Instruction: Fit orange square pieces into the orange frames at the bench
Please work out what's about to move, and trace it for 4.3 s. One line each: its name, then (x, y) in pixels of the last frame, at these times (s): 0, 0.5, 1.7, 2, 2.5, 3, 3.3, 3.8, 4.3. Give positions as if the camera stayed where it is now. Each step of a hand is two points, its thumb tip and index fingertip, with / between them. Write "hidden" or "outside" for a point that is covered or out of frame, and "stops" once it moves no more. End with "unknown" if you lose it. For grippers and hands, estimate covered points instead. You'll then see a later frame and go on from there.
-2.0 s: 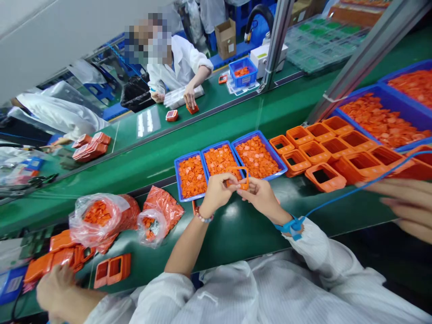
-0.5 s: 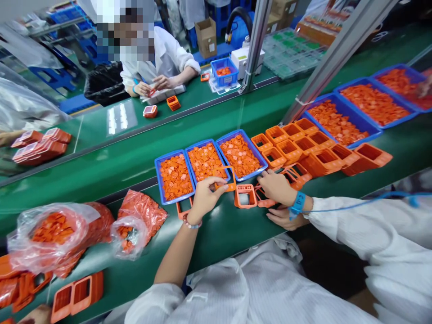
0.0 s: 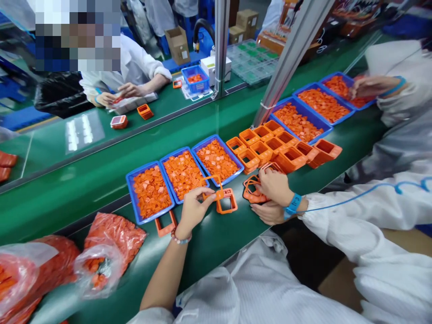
orange plastic frame: (211, 189) (204, 201) (193, 219) stops
stack of orange frames: (255, 189) (254, 188) (217, 198) (216, 203) (216, 206) (216, 202) (218, 207) (219, 208) (217, 217)
left hand: (215, 196)/(214, 195) (208, 207)/(206, 207) (198, 191)/(220, 186) (195, 191)/(215, 194) (182, 211)/(193, 219) (115, 260)/(119, 267) (119, 253)/(117, 266) (117, 243)/(110, 272) (204, 199)/(217, 201)
right hand: (256, 183)/(261, 177) (253, 180)/(247, 180) (207, 188)/(205, 187) (210, 188)/(200, 191) (209, 193)/(202, 198) (213, 190)/(207, 192) (211, 193)/(211, 195) (220, 225)/(197, 198) (221, 229)/(202, 205)

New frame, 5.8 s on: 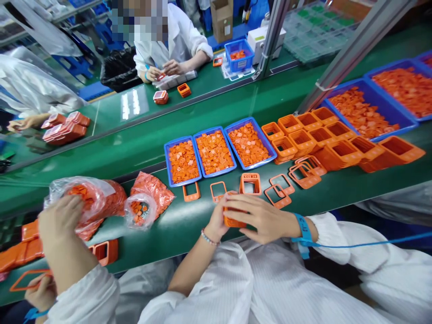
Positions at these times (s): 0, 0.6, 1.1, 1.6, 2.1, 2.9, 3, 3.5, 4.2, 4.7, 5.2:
stack of orange frames: (234, 216) (241, 215) (252, 226) (254, 230) (273, 230) (277, 233) (277, 232) (272, 233) (262, 218) (248, 206) (229, 195)
bunch of loose orange frames: (279, 191) (279, 191) (279, 191) (279, 191) (279, 191) (279, 191) (279, 191) (277, 189) (286, 194) (258, 203) (233, 190)
right hand: (242, 229)/(224, 213) (238, 225)/(230, 201) (293, 189)/(277, 179) (301, 179)/(284, 170) (295, 183)/(283, 170) (309, 198)/(322, 192) (309, 202)/(317, 191) (283, 202)/(265, 194) (285, 207)/(271, 189) (252, 219)/(241, 186) (231, 210)/(217, 191)

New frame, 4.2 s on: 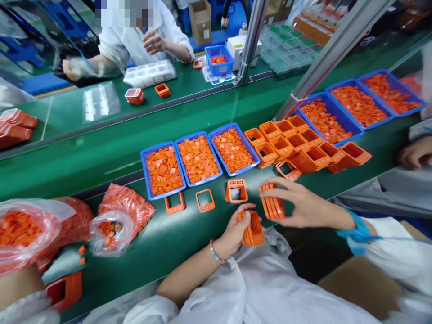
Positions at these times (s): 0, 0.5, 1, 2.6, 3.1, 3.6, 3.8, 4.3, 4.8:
stack of orange frames: (251, 228) (237, 218) (216, 208) (193, 91) (196, 85) stops
bunch of loose orange frames: (272, 202) (247, 213) (222, 201) hidden hidden hidden hidden hidden hidden
thin stack of orange frames: (288, 170) (288, 170) (288, 170) (288, 170) (288, 170) (288, 170) (283, 169) (273, 187) (222, 217)
left hand: (250, 213)/(255, 209) (232, 209)/(238, 199) (215, 197)/(217, 183) unknown
right hand: (271, 214)/(258, 198) (242, 232)/(229, 198) (220, 224)/(204, 206) (194, 95)/(188, 88) (193, 82)/(188, 70) unknown

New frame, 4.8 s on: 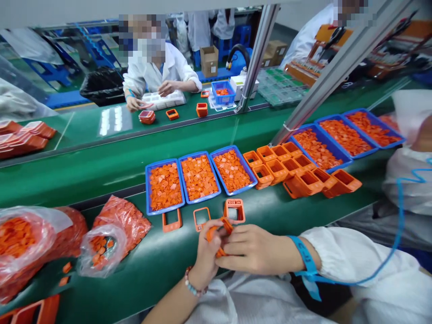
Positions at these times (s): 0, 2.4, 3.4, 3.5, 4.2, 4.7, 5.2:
thin stack of orange frames: (220, 236) hidden (194, 114) stops
left hand: (219, 239)/(223, 227) (181, 254)/(185, 250) (183, 259)/(187, 252) (185, 258)/(189, 251) (167, 202)/(166, 199) (172, 201)/(170, 202) (176, 191)/(172, 191)

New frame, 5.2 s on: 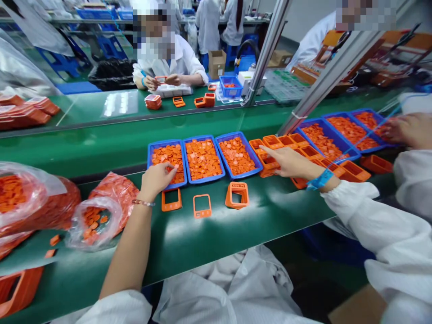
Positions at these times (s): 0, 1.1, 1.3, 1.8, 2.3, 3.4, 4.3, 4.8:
stack of orange frames: (269, 162) (276, 170) (277, 164) (249, 116) (225, 103) (193, 82) (197, 104) (198, 105)
left hand: (178, 169)/(174, 171) (171, 165)/(171, 167) (171, 165)/(171, 167) (172, 166)/(172, 171) (170, 169)/(173, 171) stops
right hand: (272, 167)/(260, 146) (283, 175)/(260, 162) (284, 170)/(261, 157) (250, 125)/(242, 124) (224, 109)/(221, 106) (192, 90)/(187, 85) (198, 107)/(194, 108) (198, 108)/(194, 109)

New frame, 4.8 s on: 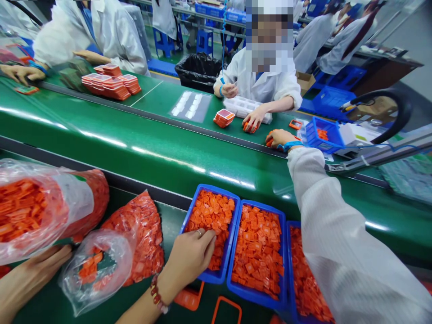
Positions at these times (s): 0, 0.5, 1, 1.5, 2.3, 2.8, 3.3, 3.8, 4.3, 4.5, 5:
orange plastic frame: (227, 313) (227, 313) (227, 313) (227, 313) (227, 313) (227, 313) (229, 322) outside outside outside outside
left hand: (211, 238)/(214, 237) (211, 237)/(214, 237) (210, 237)/(214, 238) (211, 235)/(212, 236) (218, 242)/(215, 235) (202, 316)/(199, 295) outside/(198, 319) outside (219, 241)/(211, 233) (219, 237)/(212, 231) (216, 236)/(210, 232)
right hand: (272, 145)/(265, 143) (275, 143)/(265, 136) (274, 136)/(274, 132) (301, 124)/(301, 116) outside unknown

